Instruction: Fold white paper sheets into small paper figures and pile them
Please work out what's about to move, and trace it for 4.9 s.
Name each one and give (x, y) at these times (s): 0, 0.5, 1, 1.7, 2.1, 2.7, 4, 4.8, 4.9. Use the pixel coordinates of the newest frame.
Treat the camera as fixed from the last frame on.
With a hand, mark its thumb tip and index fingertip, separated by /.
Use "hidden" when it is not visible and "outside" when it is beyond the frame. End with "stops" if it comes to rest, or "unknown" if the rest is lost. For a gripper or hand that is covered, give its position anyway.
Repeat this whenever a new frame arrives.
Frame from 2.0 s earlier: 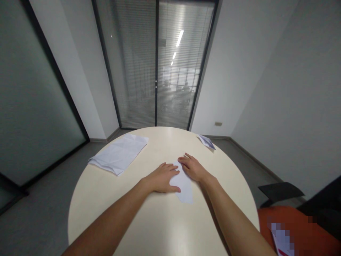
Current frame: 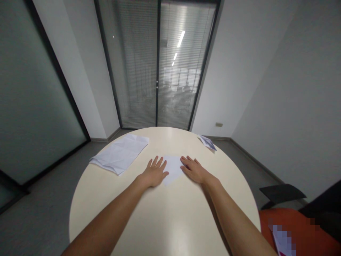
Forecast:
white folded paper sheet: (172, 168) (172, 164) (172, 162) stops
left hand: (168, 173)/(166, 162) (164, 167)/(162, 164) (165, 170)/(165, 167) (168, 173)/(169, 164) (165, 171)/(168, 166) (164, 170)/(163, 171) (160, 164)/(163, 164) (161, 163)/(160, 160) (161, 163)/(160, 160)
right hand: (182, 167)/(179, 159) (180, 168)/(180, 160) (179, 170)/(179, 158) (177, 171)/(180, 158) (178, 170)/(181, 158) (178, 170)/(179, 160) (188, 165)/(184, 159) (188, 162)/(187, 159) (188, 162)/(187, 158)

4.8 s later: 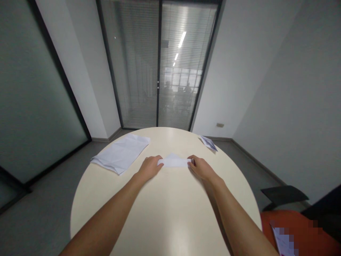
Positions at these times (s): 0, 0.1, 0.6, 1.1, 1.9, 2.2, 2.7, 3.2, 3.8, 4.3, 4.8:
left hand: (162, 164)/(162, 160) (162, 164)/(162, 161) (160, 163)/(160, 159) (165, 167)/(169, 167) (166, 167)/(169, 165) (172, 172)/(171, 163) (176, 174)/(173, 164) (174, 174)/(173, 163) (174, 171)/(170, 162) stops
right hand: (190, 162)/(188, 159) (190, 163)/(188, 159) (190, 163)/(188, 159) (189, 163)/(186, 158) (180, 165)/(177, 163) (174, 172)/(170, 162) (178, 168)/(183, 159) (173, 169)/(174, 160) (179, 168)/(186, 160) (174, 169)/(174, 160) (176, 167)/(177, 159)

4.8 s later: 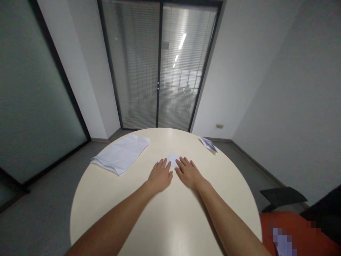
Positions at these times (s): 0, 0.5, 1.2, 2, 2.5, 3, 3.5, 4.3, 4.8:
white folded paper sheet: (173, 160) (172, 159) (172, 160) (173, 161) (175, 160) (171, 161) (174, 167) stops
left hand: (171, 172)/(170, 162) (172, 172)/(170, 162) (171, 171)/(169, 162) (173, 173)/(168, 160) (176, 174)/(176, 166) (171, 169)/(168, 162) (171, 171)/(171, 163) (175, 175)/(176, 166) (175, 176)/(175, 170)
right hand: (176, 168)/(177, 160) (174, 169)/(174, 159) (174, 168)/(176, 158) (176, 168)/(179, 158) (182, 170)/(183, 161) (177, 169)/(175, 172) (181, 167)/(178, 162) (177, 166)/(173, 163) (180, 165)/(178, 160)

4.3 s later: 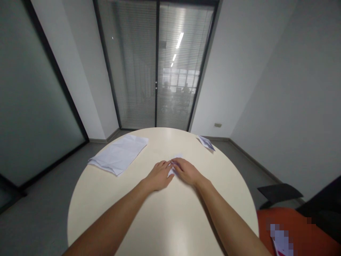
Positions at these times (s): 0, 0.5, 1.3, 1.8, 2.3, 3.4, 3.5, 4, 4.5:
white folded paper sheet: (173, 168) (174, 167) (172, 162) (172, 160) (171, 159) (172, 160) (172, 159) (169, 159) (164, 157)
left hand: (173, 175)/(174, 166) (173, 176)/(173, 170) (168, 165)/(169, 165) (164, 162)/(165, 163) (160, 161)/(160, 157) (164, 168)/(171, 165) (170, 169)/(173, 165) (173, 171)/(172, 165) (172, 170)/(169, 162)
right hand: (174, 165)/(171, 162) (178, 164)/(176, 160) (178, 166)/(176, 158) (180, 160)/(178, 161) (184, 161)/(182, 154) (186, 163)/(184, 155) (185, 163)/(183, 155) (183, 163)/(182, 157) (180, 165)/(176, 159)

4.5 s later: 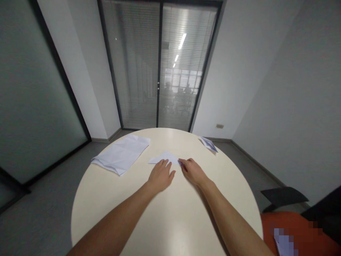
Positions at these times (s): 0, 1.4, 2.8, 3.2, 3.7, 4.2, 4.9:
left hand: (174, 171)/(171, 163) (177, 176)/(177, 167) stops
right hand: (182, 166)/(178, 160) (183, 168)/(180, 168) (186, 172)/(183, 173) (182, 171)/(179, 166) (182, 170)/(179, 166) (185, 171)/(183, 172) (182, 171)/(179, 167)

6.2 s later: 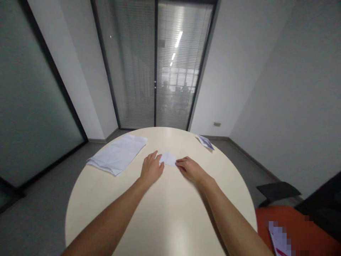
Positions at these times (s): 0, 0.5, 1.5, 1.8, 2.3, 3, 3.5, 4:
left hand: (162, 162)/(162, 155) (155, 161)/(154, 152) (154, 159)/(154, 162) (160, 164)/(159, 164) (164, 165)/(164, 161) (161, 166)/(163, 163) (159, 164)/(159, 167) (162, 166)/(162, 165)
right hand: (179, 166)/(175, 168) (183, 165)/(176, 165) (183, 165)/(180, 168) (185, 162)/(182, 163) (174, 167)/(180, 158) stops

